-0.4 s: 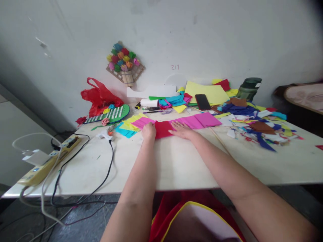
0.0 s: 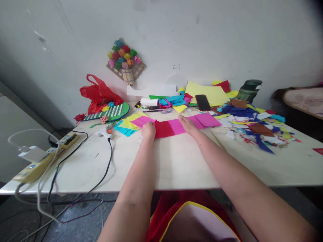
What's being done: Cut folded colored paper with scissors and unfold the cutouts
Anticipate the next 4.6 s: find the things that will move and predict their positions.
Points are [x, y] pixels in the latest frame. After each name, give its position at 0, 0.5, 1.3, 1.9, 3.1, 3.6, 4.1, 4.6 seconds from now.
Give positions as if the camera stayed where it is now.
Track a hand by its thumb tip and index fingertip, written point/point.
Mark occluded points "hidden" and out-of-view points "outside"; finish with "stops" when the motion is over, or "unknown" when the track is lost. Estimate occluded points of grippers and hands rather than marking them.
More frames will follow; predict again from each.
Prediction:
left hand: [153, 123]/[153, 125] [153, 124]/[153, 125] [153, 124]/[153, 125] [161, 124]/[153, 129] [166, 126]/[160, 127] [164, 126]/[163, 125] stops
right hand: [179, 117]/[178, 115] [157, 132]/[156, 126] [162, 133]/[161, 127] [167, 132]/[166, 125] unknown

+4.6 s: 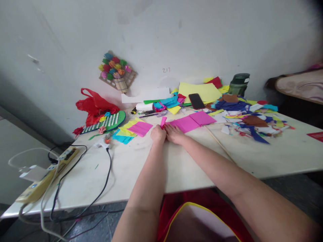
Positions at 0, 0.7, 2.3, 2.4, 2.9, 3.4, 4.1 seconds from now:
red paper piece: [166, 130] [164, 128] [164, 124] [164, 124] [161, 123] stops
long pink paper strip: [189, 123] [189, 122] [183, 123] [183, 122] [176, 122] stops
black-handled scissors: hidden hidden hidden hidden [208, 121] [200, 115] hidden

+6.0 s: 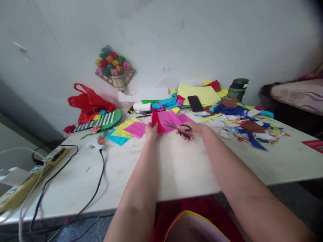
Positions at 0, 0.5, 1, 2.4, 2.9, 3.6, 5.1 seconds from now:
red paper piece: [156, 122] [153, 119] [153, 119] [152, 120] stops
black-handled scissors: [180, 129] [180, 132] [172, 130] [167, 130] stops
right hand: [176, 127]/[177, 134] [175, 129]/[178, 139] [170, 125]/[169, 135] [166, 125]/[165, 133] stops

